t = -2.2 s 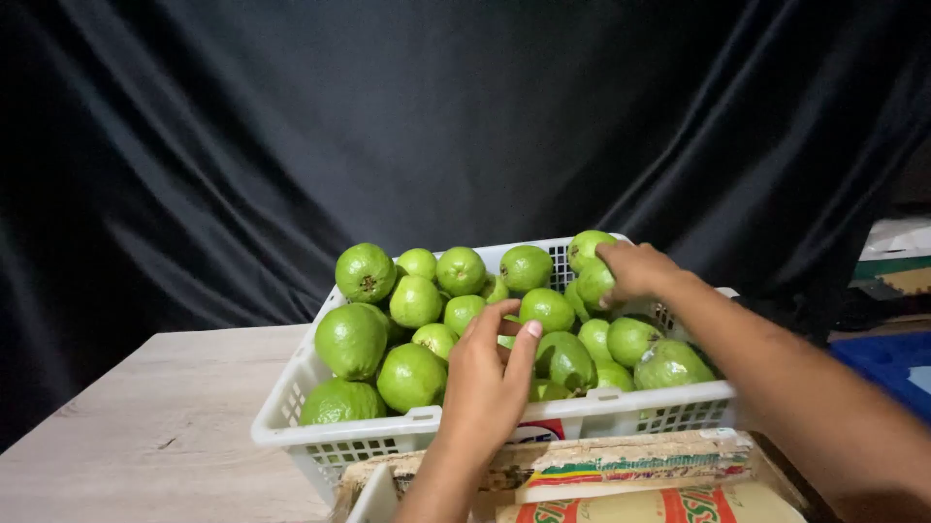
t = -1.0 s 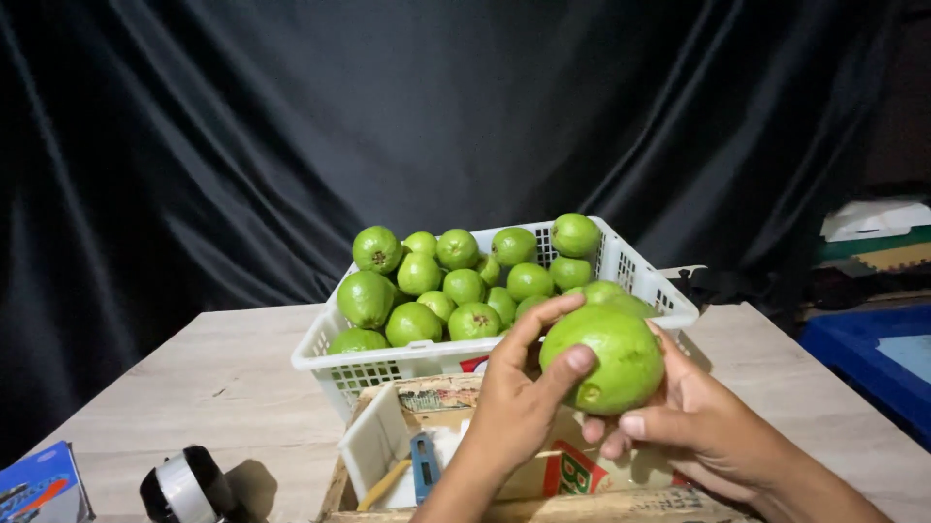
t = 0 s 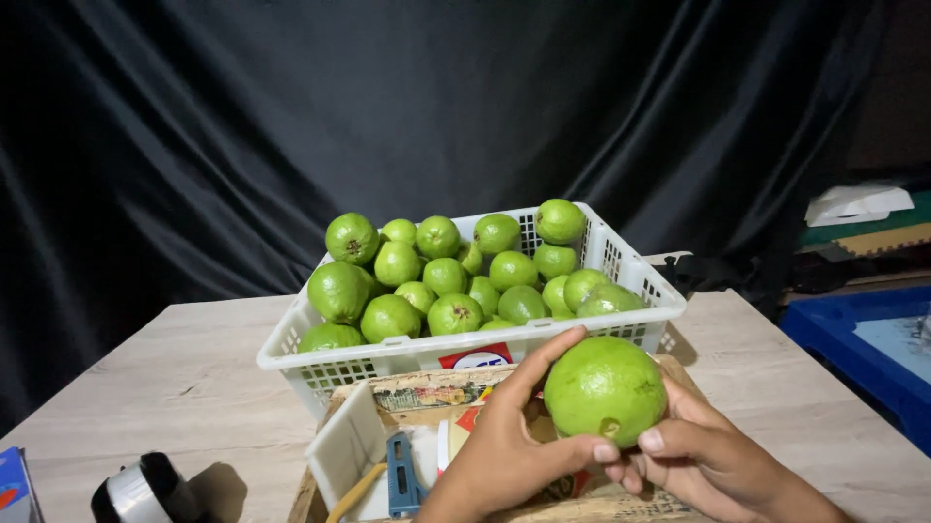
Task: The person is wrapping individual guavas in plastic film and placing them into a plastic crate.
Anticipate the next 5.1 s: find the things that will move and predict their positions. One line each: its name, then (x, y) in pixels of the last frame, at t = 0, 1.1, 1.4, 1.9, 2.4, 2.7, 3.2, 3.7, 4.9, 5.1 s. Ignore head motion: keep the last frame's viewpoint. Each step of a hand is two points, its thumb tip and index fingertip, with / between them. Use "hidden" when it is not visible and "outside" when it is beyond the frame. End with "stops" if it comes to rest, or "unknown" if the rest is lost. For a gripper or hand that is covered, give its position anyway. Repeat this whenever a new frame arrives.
large green guava: (605, 391) (714, 338) (709, 367) (698, 390) (740, 371) (779, 372) (818, 418) (771, 437) (704, 399) (696, 387)
roll of plastic film: (487, 443) (595, 436) (572, 440) (567, 442) (575, 435) (570, 434) (554, 440) (547, 446) (585, 481) (577, 473)
sheet of clear plastic film: hidden hidden hidden hidden hidden hidden hidden hidden (575, 392) (534, 407)
left hand: (616, 446)/(589, 331) (587, 422)/(589, 385) (641, 479)/(628, 414) (565, 488)/(620, 390) (569, 462)/(606, 374) (570, 462)/(604, 383) (670, 449)/(657, 441) (682, 466)/(695, 470) (568, 459)/(534, 422) (498, 428)/(484, 428)
right hand: (638, 436)/(604, 366) (757, 341)/(716, 291) (763, 349)/(697, 330) (749, 369)/(675, 362) (792, 376)/(718, 336) (836, 348)/(745, 323) (852, 403)/(751, 351) (769, 463)/(699, 378) (703, 407)/(629, 350) (697, 391)/(625, 336)

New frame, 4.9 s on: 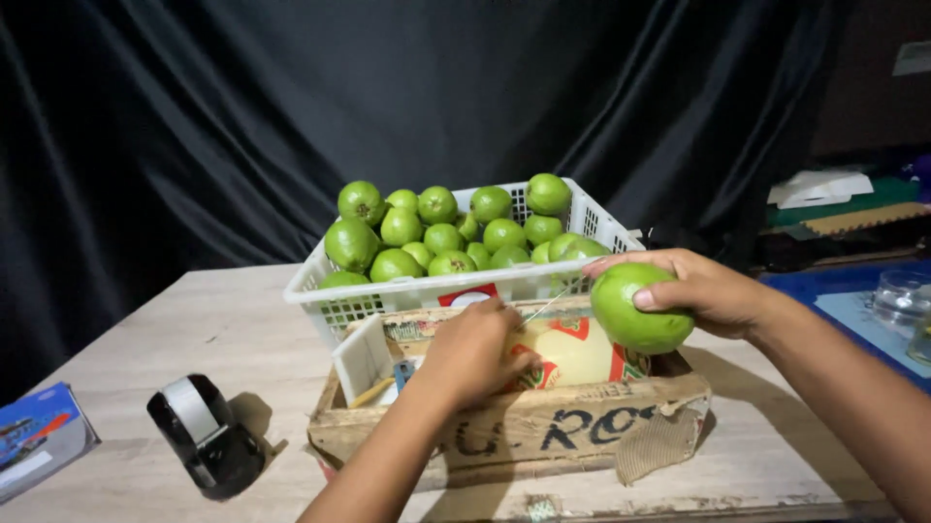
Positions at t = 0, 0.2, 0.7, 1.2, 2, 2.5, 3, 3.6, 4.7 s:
large green guava: (642, 307) (636, 299) (658, 252) (653, 237) (584, 306) (551, 313) (547, 304) (544, 311) (544, 297)
roll of plastic film: (545, 359) (540, 354) (530, 333) stops
sheet of clear plastic film: (545, 312) (513, 327) (535, 271) (576, 262) (553, 249) (561, 288) (548, 293) (546, 320) (534, 302)
left hand: (538, 362)/(513, 338) (484, 342)/(473, 345) (473, 225)/(483, 224) (594, 262)/(576, 235) (575, 201)/(563, 219) (598, 238)/(597, 245) (585, 325)/(583, 321) (517, 299)/(544, 332) (554, 321)/(508, 280)
right hand: (637, 306)/(589, 277) (633, 296)/(586, 268) (665, 245)/(605, 217) (662, 237)/(585, 204) (613, 295)/(583, 272) (590, 280)/(540, 309) (577, 283)/(585, 302) (569, 301)/(544, 306) (583, 290)/(542, 320)

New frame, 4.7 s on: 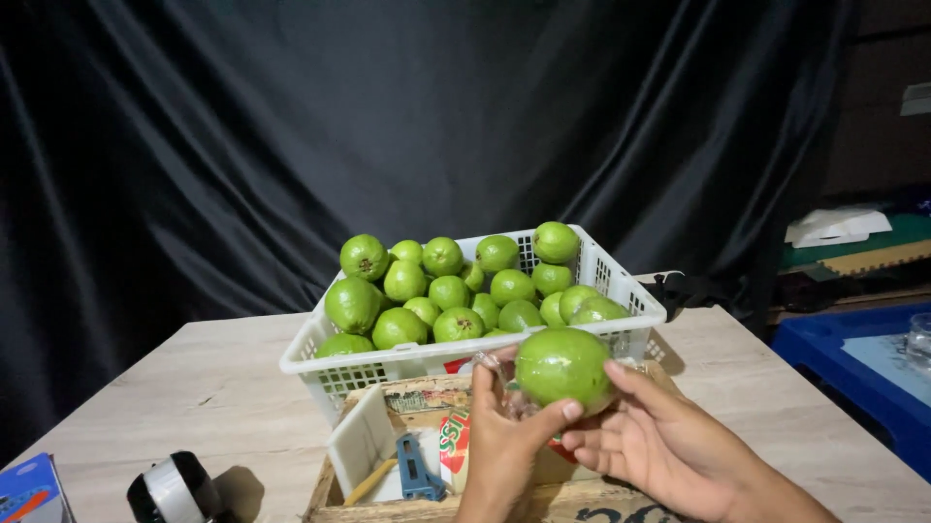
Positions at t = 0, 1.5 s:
large green guava: (563, 370) (553, 342)
sheet of clear plastic film: (553, 376) (550, 348)
left hand: (578, 404)/(523, 351) (561, 338)/(552, 342)
right hand: (607, 363)/(561, 393) (588, 393)/(591, 342)

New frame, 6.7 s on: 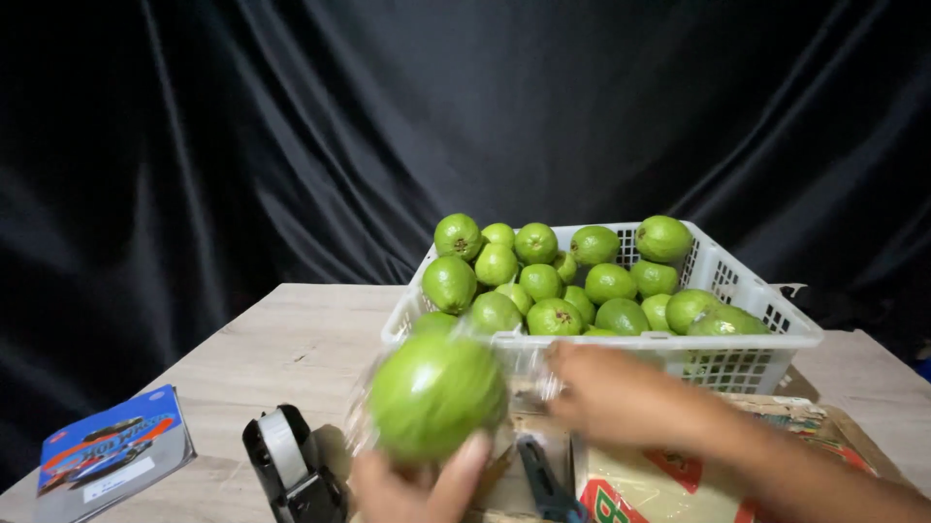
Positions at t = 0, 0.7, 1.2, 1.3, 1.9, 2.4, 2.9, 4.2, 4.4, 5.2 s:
large green guava: (435, 395) (647, 216) (641, 271) (643, 270) (634, 284) (635, 290) (646, 276) (644, 271) (637, 271) (636, 273)
sheet of clear plastic film: (441, 386) (655, 204) (634, 264) (636, 264) (619, 276) (628, 289) (646, 287) (636, 267) (638, 275) (636, 280)
left hand: (494, 410)/(412, 354) (601, 203)/(600, 203) (612, 231)/(601, 218) (631, 254)/(609, 213) (601, 231)/(603, 224) (595, 250)/(622, 249) (600, 244)/(606, 240) (589, 246)/(595, 247) (594, 238)/(601, 235) (599, 231)/(611, 221)
right hand: (553, 404)/(554, 405) (649, 222)/(629, 209) (625, 317)/(645, 237) (627, 319)/(639, 234) (625, 327)/(623, 252) (630, 325)/(623, 259) (664, 276)/(623, 253) (622, 309)/(650, 228) (693, 233)/(659, 229) (669, 241)/(613, 266)

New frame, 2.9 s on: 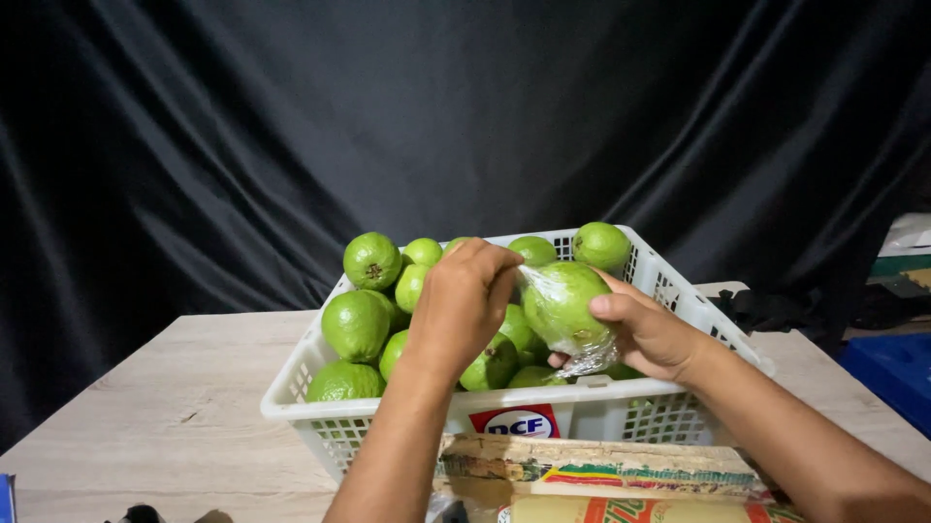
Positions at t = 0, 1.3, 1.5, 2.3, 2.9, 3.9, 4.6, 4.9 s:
large green guava: (566, 305) (563, 299) (555, 300) (555, 302) (570, 303) (578, 311) (580, 322) (575, 295)
sheet of clear plastic film: (566, 318) (554, 294) (557, 304) (554, 310) (567, 307) (575, 314) (577, 315) (569, 293)
left hand: (512, 270)/(519, 265) (499, 273)/(509, 272) (504, 264)/(513, 259) (508, 256)/(522, 243) (524, 251)/(539, 236) (547, 247)/(547, 228) (561, 258)/(560, 240) (537, 271)/(537, 252)
right hand: (582, 309)/(542, 275) (540, 346)/(568, 247) (613, 256)/(581, 245) (588, 263)/(532, 289) (604, 261)/(542, 285) (606, 264)/(535, 334) (615, 293)/(557, 279) (557, 328)/(581, 256)

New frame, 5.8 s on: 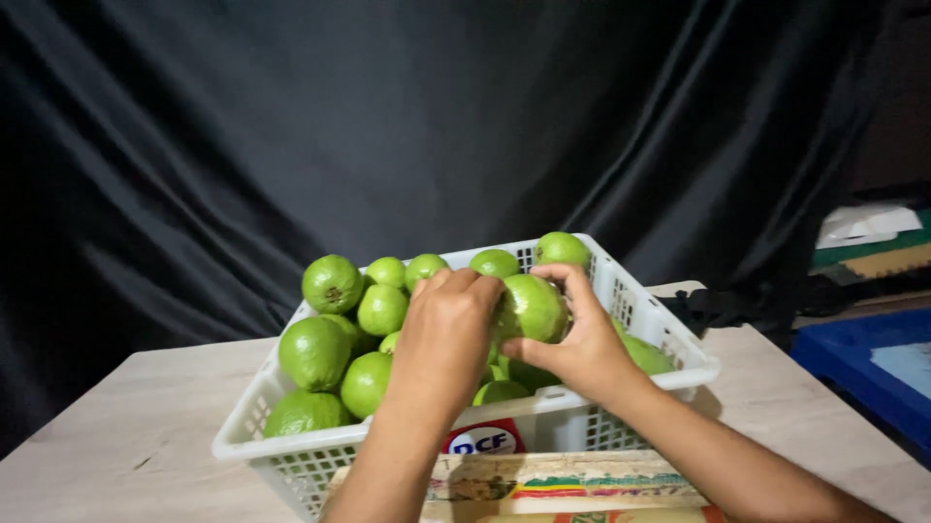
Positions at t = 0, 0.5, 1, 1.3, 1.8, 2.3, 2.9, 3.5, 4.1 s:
large green guava: (528, 312) (509, 325) (532, 322) (506, 330) (100, 357) outside outside outside outside
sheet of clear plastic film: (525, 312) (507, 324) (532, 322) (506, 330) (94, 358) outside outside outside outside
left hand: (492, 301)/(499, 300) (467, 314)/(466, 311) unknown
right hand: (504, 349)/(537, 271) (502, 363)/(527, 287) (532, 364)/(534, 284) (501, 379)/(513, 284) (322, 462)/(300, 388) outside outside outside outside

